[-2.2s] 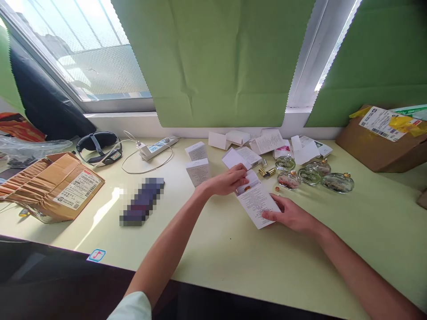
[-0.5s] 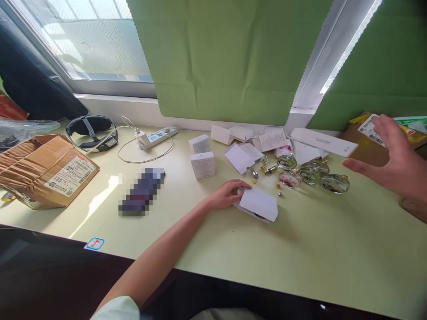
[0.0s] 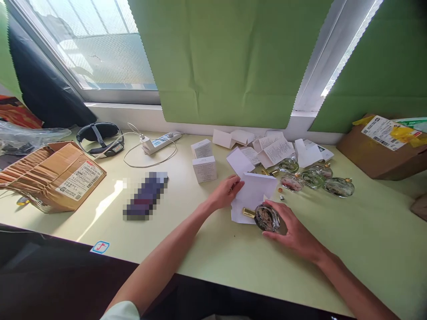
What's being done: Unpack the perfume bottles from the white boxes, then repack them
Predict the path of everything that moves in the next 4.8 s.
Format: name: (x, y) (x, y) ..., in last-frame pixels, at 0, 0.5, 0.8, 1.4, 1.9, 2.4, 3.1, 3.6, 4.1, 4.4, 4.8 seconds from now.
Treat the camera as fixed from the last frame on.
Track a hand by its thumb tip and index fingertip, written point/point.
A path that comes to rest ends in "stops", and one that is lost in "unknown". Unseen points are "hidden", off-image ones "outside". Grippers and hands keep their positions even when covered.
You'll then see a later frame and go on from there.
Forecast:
white folded cardboard insert: (254, 196) (250, 142) stops
oval glass perfume bottle with gold sprayer: (268, 219) (286, 220) (288, 218) (287, 224) (318, 201) (316, 196) stops
gold perfume cap: (248, 213) (279, 203) (256, 182) (262, 185) (269, 188) stops
white perfume box with flower picture: (205, 170) (205, 170) (205, 170) (205, 170) (205, 170) (214, 170) (263, 203) (264, 205) (266, 210) (265, 204) (264, 200)
left hand: (244, 183)/(234, 191) (285, 208)/(290, 199) (259, 186)/(254, 188) (271, 196)/(269, 198) (238, 163)/(238, 153) (212, 166)/(212, 157) (248, 188)/(250, 181) (246, 192)/(247, 187) (247, 200)/(237, 197) (243, 187)/(242, 187) (241, 192)/(247, 188)
right hand: (268, 231)/(266, 202) (292, 221)/(280, 202) (294, 223)/(287, 201) (295, 233)/(285, 206) (316, 206)/(317, 186) (316, 212)/(316, 201) (260, 198)/(255, 192) (263, 202)/(256, 193) (265, 206)/(258, 197) (266, 200)/(260, 189) (267, 197)/(262, 188)

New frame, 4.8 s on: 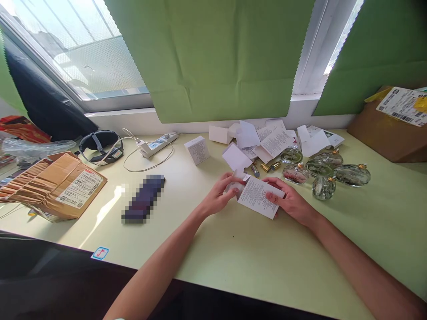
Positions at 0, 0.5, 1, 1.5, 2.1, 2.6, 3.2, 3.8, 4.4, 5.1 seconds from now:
white perfume box with flower picture: (260, 197) (261, 196) (261, 200) (270, 208) (288, 138) (274, 148) stops
white folded cardboard insert: hidden (237, 183) (239, 183) (230, 182) (235, 182) (232, 189) (226, 132) (246, 154) stops
oval glass perfume bottle with silver sprayer: hidden hidden hidden hidden (239, 196) (245, 199) (256, 219) (251, 203) (260, 197) (264, 194)
silver perfume cap: hidden hidden hidden hidden hidden (233, 206) (246, 205) (249, 186) hidden hidden
left hand: (238, 189)/(245, 184) (236, 194)/(241, 174) (241, 191)/(243, 195) (218, 173)/(218, 178) (226, 176)/(228, 169) (221, 169)/(218, 180) (218, 149)/(223, 143) (248, 182)/(246, 188) (260, 182)/(266, 181) (263, 177)/(251, 186)
right hand: (266, 193)/(261, 183) (266, 193)/(262, 183) (265, 197)/(260, 185) (273, 202)/(267, 193) (268, 195)/(267, 188) (245, 214)/(239, 188) (261, 209)/(246, 209) (250, 203)/(247, 196) (258, 196)/(254, 190) (257, 194)/(257, 182)

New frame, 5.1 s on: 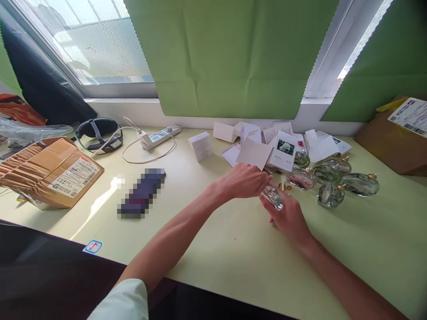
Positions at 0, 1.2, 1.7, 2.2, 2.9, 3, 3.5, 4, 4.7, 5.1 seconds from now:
oval glass perfume bottle with silver sprayer: (272, 197) (289, 187) (280, 197) stops
white perfume box with printed text: (201, 147) (201, 147) (201, 147) (206, 146) (257, 206) (258, 207) (256, 211) (254, 214) (252, 209) (258, 208)
left hand: (270, 179)/(257, 188) (265, 175)/(258, 181) (234, 162)/(231, 161) (207, 144)/(204, 135) (251, 180)/(259, 183) (247, 181)/(259, 181) (240, 193)/(261, 182) (242, 198)/(261, 188) (241, 189)/(237, 184) (243, 193)/(231, 186)
right hand: (262, 197)/(262, 185) (279, 189)/(279, 177) (274, 199)/(278, 190) (280, 198)/(284, 178) (260, 223)/(249, 209) (261, 220)/(250, 207) (260, 224)/(249, 205) (257, 227)/(248, 213) (254, 223)/(247, 206) (253, 222)/(252, 203)

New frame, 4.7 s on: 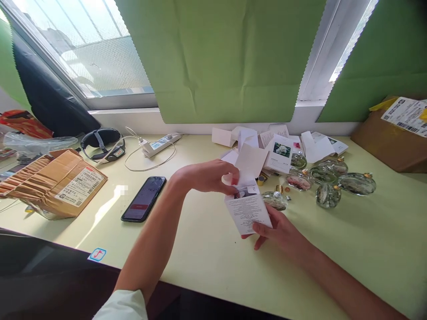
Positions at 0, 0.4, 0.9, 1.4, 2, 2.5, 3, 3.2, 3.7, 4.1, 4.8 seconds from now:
white perfume box with printed text: (249, 212) (255, 211) (259, 213) (256, 200) (250, 211) (250, 209) (249, 207) (249, 208) (241, 211) (268, 238) (291, 126)
white folded cardboard insert: hidden hidden hidden hidden hidden hidden (239, 176) (239, 180) (227, 181) (217, 195) (218, 193)
left hand: (239, 193)/(235, 188) (240, 197)/(229, 190) (230, 203)/(251, 181) (235, 182)/(255, 165) (247, 193)/(266, 182) (260, 191)/(252, 193) (244, 172)/(252, 176) (246, 181)/(250, 181) (225, 181)/(225, 183) (210, 181)/(210, 183) (209, 188)/(216, 180)
right hand: (253, 226)/(247, 209) (253, 225)/(251, 206) (258, 224)/(257, 202) (257, 217)/(255, 200) (252, 223)/(248, 205) (252, 225)/(248, 205) (253, 220)/(249, 204) (252, 222)/(248, 204) (247, 228)/(242, 218) (280, 250)/(269, 245) (221, 241)/(212, 225)

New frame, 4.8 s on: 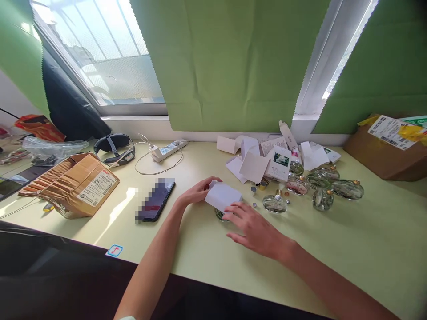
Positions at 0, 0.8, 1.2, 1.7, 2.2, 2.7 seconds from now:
white folded cardboard insert: (223, 196) (213, 150) (273, 137) stops
oval glass perfume bottle with white flower: (221, 213) (224, 231) (239, 212) (241, 209) (239, 207) (236, 210)
silver perfume cap: hidden (208, 222) (213, 199) (218, 173) hidden hidden
left hand: (217, 191)/(222, 183) (211, 150)/(211, 152) (249, 180)/(253, 175) (214, 176)/(222, 178) (231, 180)/(233, 178) (228, 193)/(230, 198)
right hand: (229, 237)/(221, 223) (233, 227)/(221, 214) (253, 193)/(235, 203) (252, 195)/(238, 201) (251, 194)/(237, 196) (239, 207)/(231, 207)

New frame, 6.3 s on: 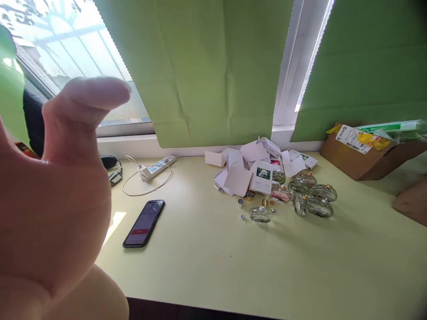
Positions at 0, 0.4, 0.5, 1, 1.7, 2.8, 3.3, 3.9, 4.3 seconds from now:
white perfume box with flower picture: (262, 178) (262, 178) (262, 178) (262, 178) (262, 178) (262, 178) (271, 177) (283, 169) (275, 174)
white folded cardboard insert: (238, 180) (238, 180) (238, 180) (238, 180) (236, 180) (200, 172) stops
silver perfume cap: hidden hidden hidden hidden hidden (203, 197) (203, 197) (186, 221) (237, 198)

